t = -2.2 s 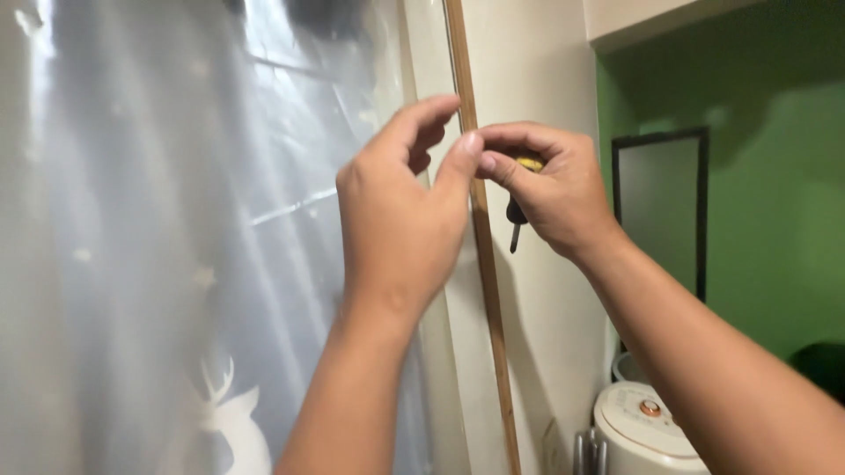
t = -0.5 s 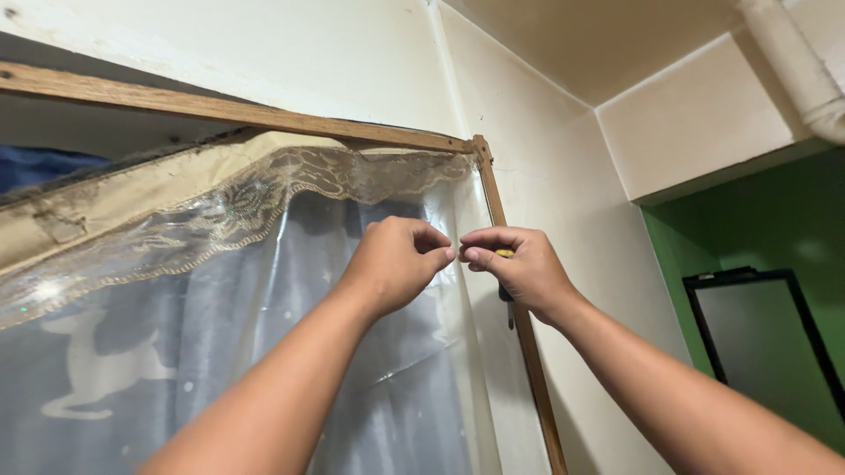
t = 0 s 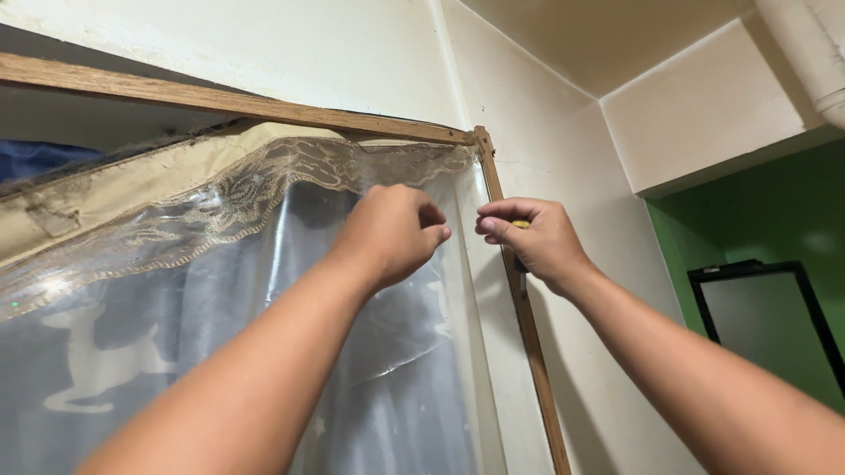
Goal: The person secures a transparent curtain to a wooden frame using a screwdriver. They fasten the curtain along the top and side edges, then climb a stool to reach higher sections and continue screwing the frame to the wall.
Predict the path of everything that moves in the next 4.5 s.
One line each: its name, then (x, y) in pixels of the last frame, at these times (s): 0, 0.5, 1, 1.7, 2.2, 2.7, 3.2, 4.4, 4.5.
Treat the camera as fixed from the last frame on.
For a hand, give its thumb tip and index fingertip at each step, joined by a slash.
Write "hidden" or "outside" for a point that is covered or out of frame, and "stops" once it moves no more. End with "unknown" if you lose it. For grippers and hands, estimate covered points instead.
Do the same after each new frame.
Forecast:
black and yellow screwdriver: (520, 259) (507, 221) (491, 208) (484, 138) (464, 123) stops
wooden strip: (240, 106) (240, 106) (161, 106) (234, 122) (247, 114) (241, 117) (244, 116) (261, 122) (263, 122)
left hand: (446, 232)/(440, 223) (404, 185)/(404, 178) (389, 175)/(389, 131) (385, 177)/(388, 136) (371, 167)/(377, 124) (370, 170)/(374, 128) (372, 172)/(376, 126) (383, 191)/(384, 130) (380, 191)/(382, 130)
right hand: (485, 223)/(479, 214) (474, 182)/(469, 177) (468, 154)/(465, 165) (484, 117)/(495, 112) (463, 99)/(475, 98) (464, 112)/(480, 126) (461, 104)/(470, 98) stops

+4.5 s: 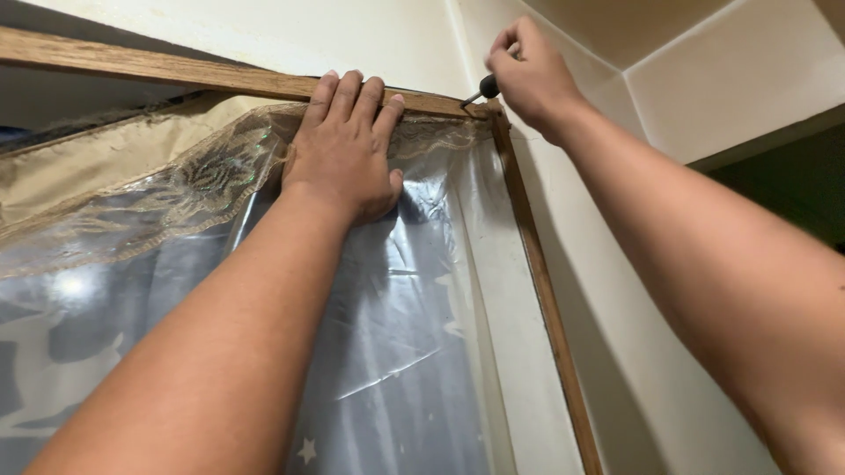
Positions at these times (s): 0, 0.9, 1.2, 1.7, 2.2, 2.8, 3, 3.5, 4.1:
wooden strip: (243, 80) (209, 74) (201, 74) (202, 74) (217, 77) (211, 74) (201, 72) (206, 74) (216, 88)
left hand: (397, 168)/(395, 91) (390, 169)/(385, 89) (388, 167)/(385, 88) (393, 162)/(386, 86) (409, 139)/(386, 103) (407, 134)/(386, 104) (405, 121)/(387, 102) (372, 96)/(384, 90) (375, 111)/(381, 114)
right hand: (494, 58)/(500, 45) (488, 49)/(486, 44) (488, 63)/(492, 48) (486, 50)/(499, 52) (494, 65)/(498, 47) (491, 65)/(495, 62) (451, 96)/(468, 104) (464, 98)/(461, 99) (467, 105)/(465, 104)

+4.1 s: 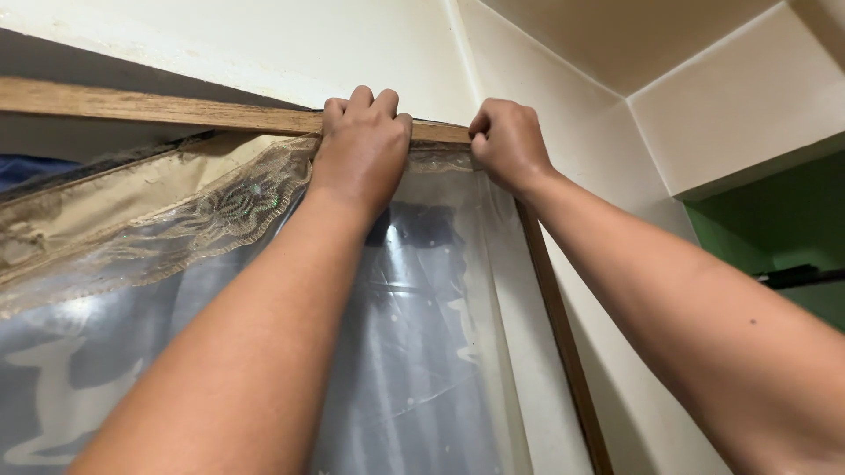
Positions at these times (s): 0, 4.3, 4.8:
black and yellow screwdriver: hidden (493, 208) (511, 203)
right hand: (480, 134)/(478, 133) (458, 143)/(464, 150) (483, 138)/(490, 143)

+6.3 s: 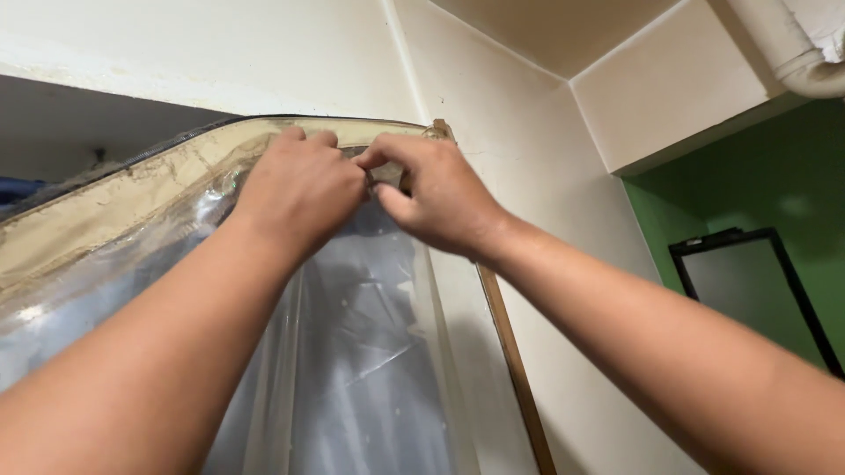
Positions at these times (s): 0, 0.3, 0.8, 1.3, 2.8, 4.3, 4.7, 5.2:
black and yellow screwdriver: (471, 215) (489, 203) (495, 111) (487, 110) (493, 98) (486, 95) (482, 92) (490, 94)
transparent curtain with gold lace trim: (264, 310) (274, 292) (263, 280) (259, 280) (271, 278) (274, 287) stops
left hand: (352, 188)/(340, 193) (326, 150)/(295, 145) (314, 149)/(277, 134) (313, 136)/(275, 114) (304, 134)/(274, 118) (272, 120)/(274, 120) (279, 121)/(271, 118) (276, 113)/(272, 117)
right hand: (390, 182)/(369, 162) (481, 173)/(469, 160) (493, 93)/(517, 83) (484, 89)/(512, 81) (496, 74)/(505, 62) (489, 60)/(502, 51) (481, 72)/(488, 59) (496, 52)/(506, 55)

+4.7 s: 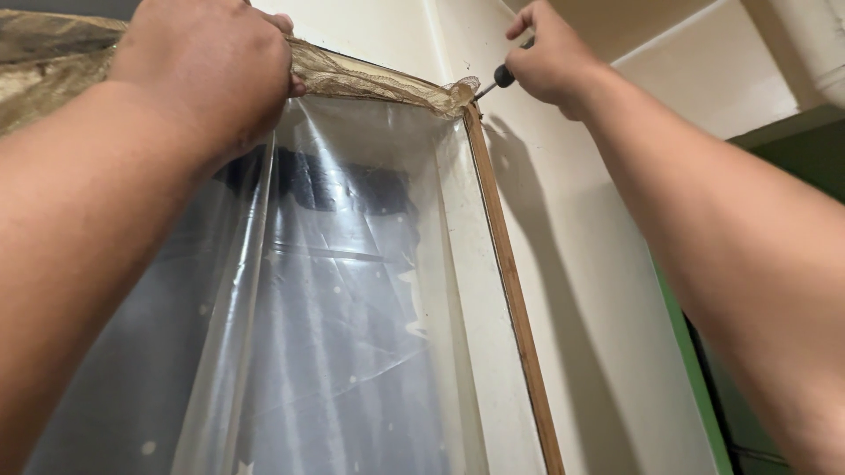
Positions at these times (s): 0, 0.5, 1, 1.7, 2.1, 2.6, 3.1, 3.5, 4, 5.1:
black and yellow screwdriver: (506, 74) (513, 78) (496, 90) (494, 95) (501, 92) (498, 75) (497, 70) (527, 55) (499, 267) (482, 287)
transparent curtain with gold lace trim: (251, 264) (250, 262) (265, 277) (281, 248) (285, 244) (272, 225) (272, 215) (272, 214) (291, 210) (276, 254)
left hand: (278, 70)/(269, 65) (276, 59)/(270, 64) (427, 96)/(398, 93) (460, 139)/(460, 121) (454, 103)/(459, 110) (456, 97)/(461, 106) (457, 102)/(463, 109) (452, 96)/(460, 105) (460, 86)/(467, 89) (455, 93)/(475, 121)
right hand: (508, 51)/(516, 38) (526, 31)/(535, 37) (505, 57)/(513, 47) (498, 59)/(513, 43) (508, 58)/(525, 55) (501, 62)/(508, 34) (496, 70)/(502, 35) (519, 54)/(530, 34) (482, 226)/(490, 229) (476, 239)/(489, 245)

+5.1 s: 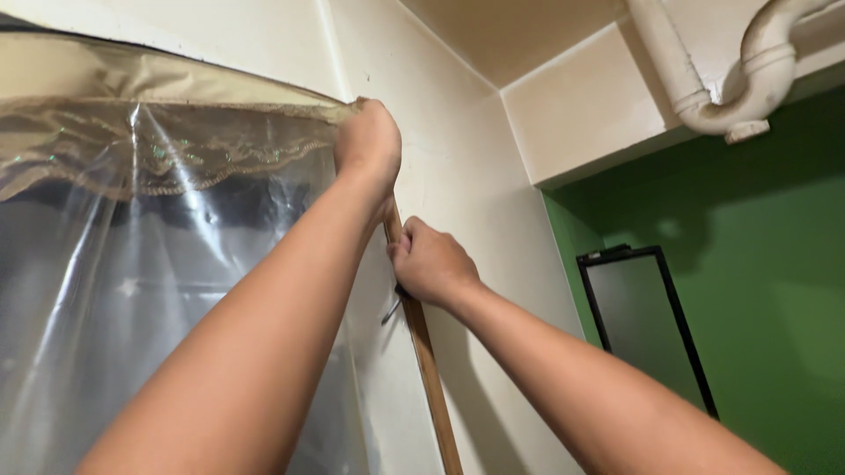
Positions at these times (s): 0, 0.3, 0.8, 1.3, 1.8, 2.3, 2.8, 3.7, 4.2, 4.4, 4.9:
black and yellow screwdriver: (403, 292) (400, 304) outside outside outside outside outside outside outside stops
transparent curtain with gold lace trim: (178, 264) outside stops
left hand: (369, 110)/(391, 136) (327, 194)/(351, 209) (422, 434)/(441, 435) outside outside outside outside outside outside outside outside
right hand: (395, 246)/(409, 252) (388, 271)/(399, 292) outside outside outside outside outside outside outside outside outside

